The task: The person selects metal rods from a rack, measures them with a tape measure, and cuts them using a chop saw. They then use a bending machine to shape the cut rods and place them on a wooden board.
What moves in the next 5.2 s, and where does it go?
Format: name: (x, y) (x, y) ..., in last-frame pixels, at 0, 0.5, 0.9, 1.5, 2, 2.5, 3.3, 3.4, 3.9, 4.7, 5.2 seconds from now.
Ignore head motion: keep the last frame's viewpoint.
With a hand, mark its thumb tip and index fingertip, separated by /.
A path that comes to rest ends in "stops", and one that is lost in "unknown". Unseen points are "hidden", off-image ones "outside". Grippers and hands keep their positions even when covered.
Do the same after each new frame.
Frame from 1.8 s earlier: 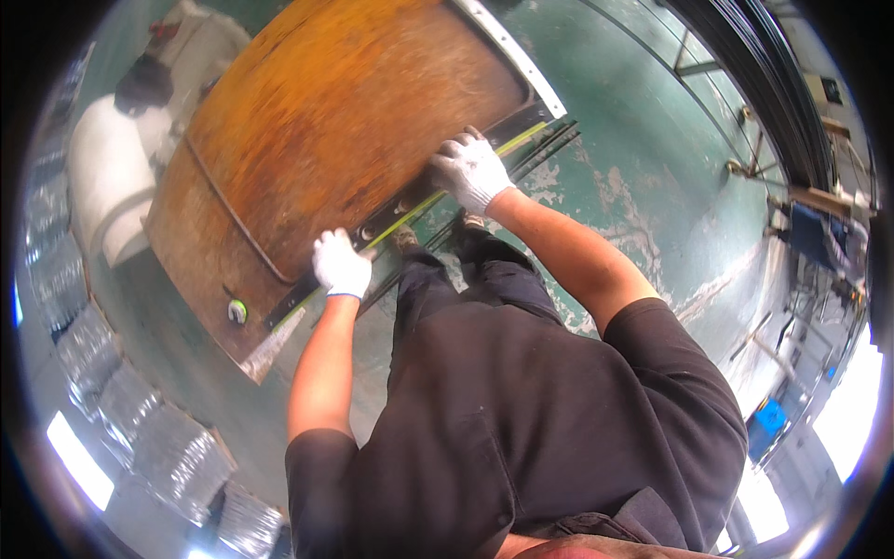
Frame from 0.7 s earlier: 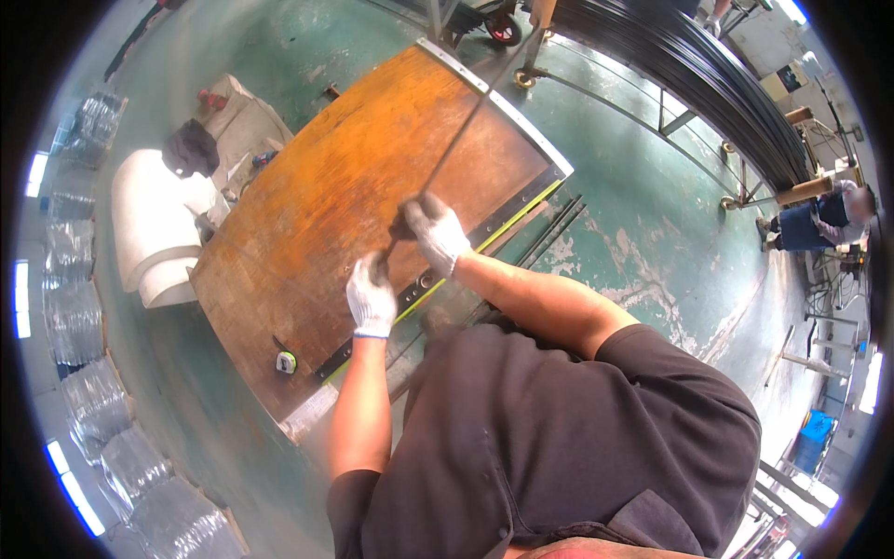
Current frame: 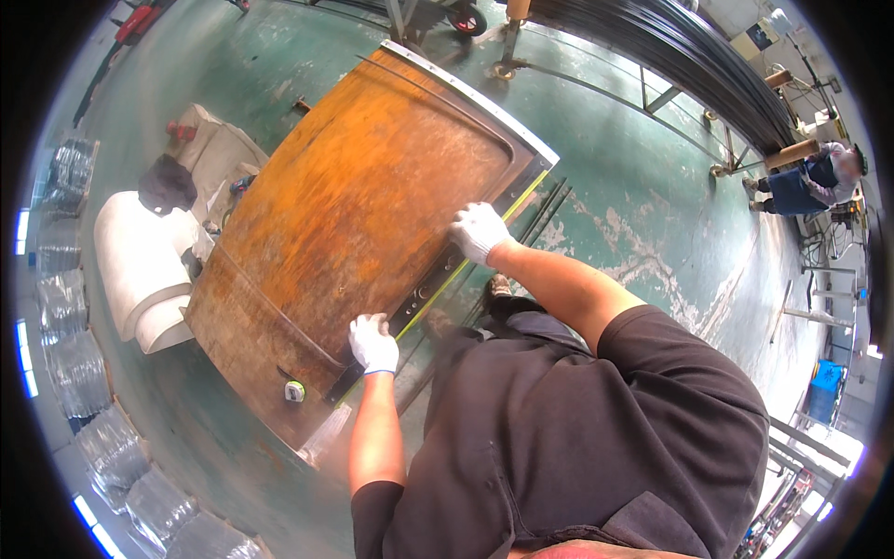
U-shaped bent metal rod: (426, 275) (429, 271) (432, 269) (432, 266) (344, 257) (286, 250) (393, 309) (396, 302) (420, 275) hidden hidden
left hand: (383, 324)/(383, 317) (384, 322)/(381, 318) (394, 323)/(386, 314) (392, 320)/(385, 314) (273, 357)/(264, 344) (231, 356)/(220, 340) (322, 386)/(306, 386) (315, 385)/(299, 384) (393, 305)/(383, 291) (585, 283)/(583, 279) (712, 225)/(707, 222)
right hand: (453, 238)/(453, 234) (461, 235)/(468, 231) (465, 232)/(472, 227) (463, 243)/(464, 234) (371, 249)/(375, 241) (320, 245)/(319, 236) (434, 259)/(431, 256) (443, 262)/(440, 257) (495, 303)/(489, 286) (689, 300)/(688, 295) (705, 363)/(700, 370)

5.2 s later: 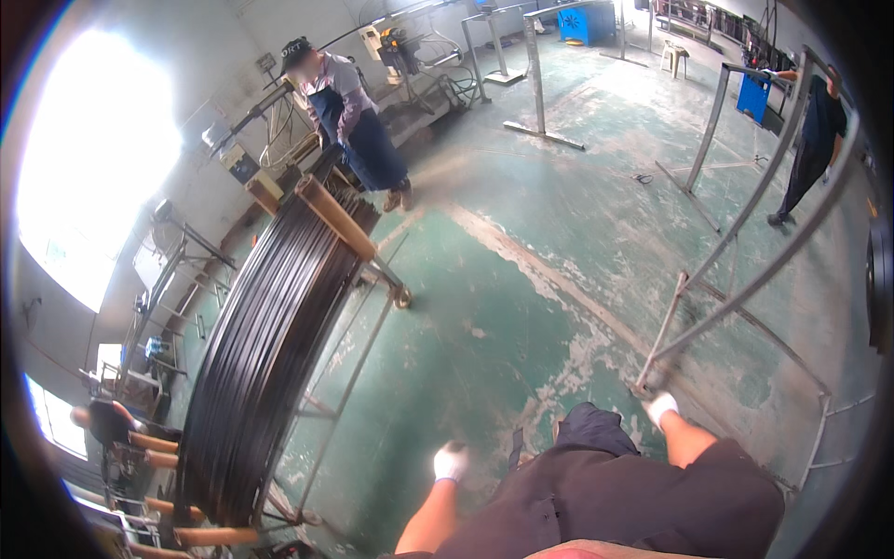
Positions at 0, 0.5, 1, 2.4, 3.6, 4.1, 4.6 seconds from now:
silver hex key: hidden hidden hidden hidden outside (461, 10) (490, 4)
left hand: (466, 445)/(463, 443) (479, 270)/(478, 273) (471, 137)/(472, 143) (382, 42)/(379, 43) (382, 34)/(379, 34) (456, 15)/(457, 16) (478, 4)/(481, 6)
right hand: (645, 404)/(652, 400) (581, 258)/(586, 261) (542, 155)/(547, 158) (405, 4)/(404, 4) (417, 4)/(414, 3) (459, 7)/(459, 6) (485, 4)/(486, 4)

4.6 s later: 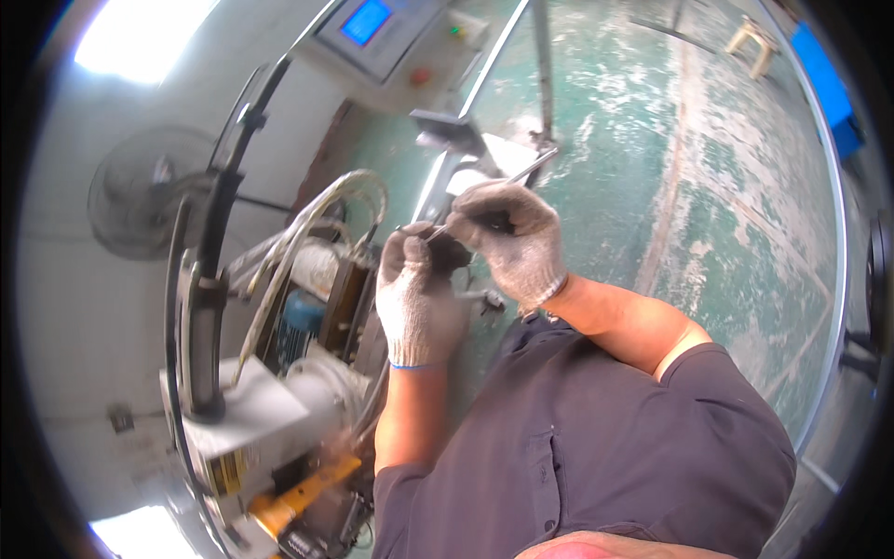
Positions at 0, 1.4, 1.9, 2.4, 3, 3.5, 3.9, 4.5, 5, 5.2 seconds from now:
silver hex key: (489, 200) outside outside outside outside (298, 56) (284, 131) (283, 159) (270, 155) (276, 153)
left hand: (409, 237)/(428, 227) outside outside outside outside (275, 32)/(278, 40) (226, 130)/(248, 145) (239, 142)/(254, 154) (241, 138)/(258, 146) (241, 139)/(257, 148)

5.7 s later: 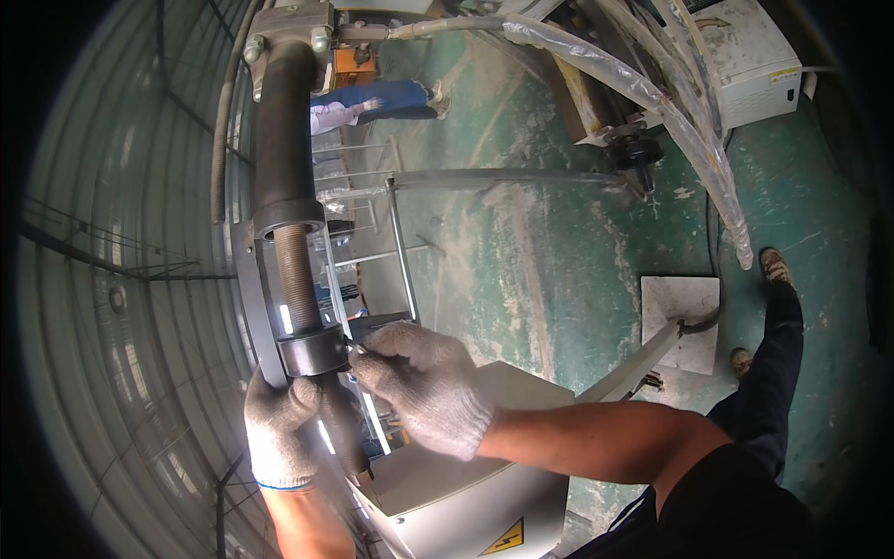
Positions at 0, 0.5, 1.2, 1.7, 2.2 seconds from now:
silver hex key: (358, 349) (367, 340) (370, 342) (393, 382) hidden
left hand: (309, 380)/(312, 342) (313, 381)/(319, 346) (321, 373)/(320, 348) (276, 360)/(341, 334) (345, 378)/(357, 339)
right hand: (361, 359)/(364, 360) (366, 351)/(366, 355) (367, 355)/(373, 356) (396, 399)/(434, 402) (437, 423)/(462, 414)

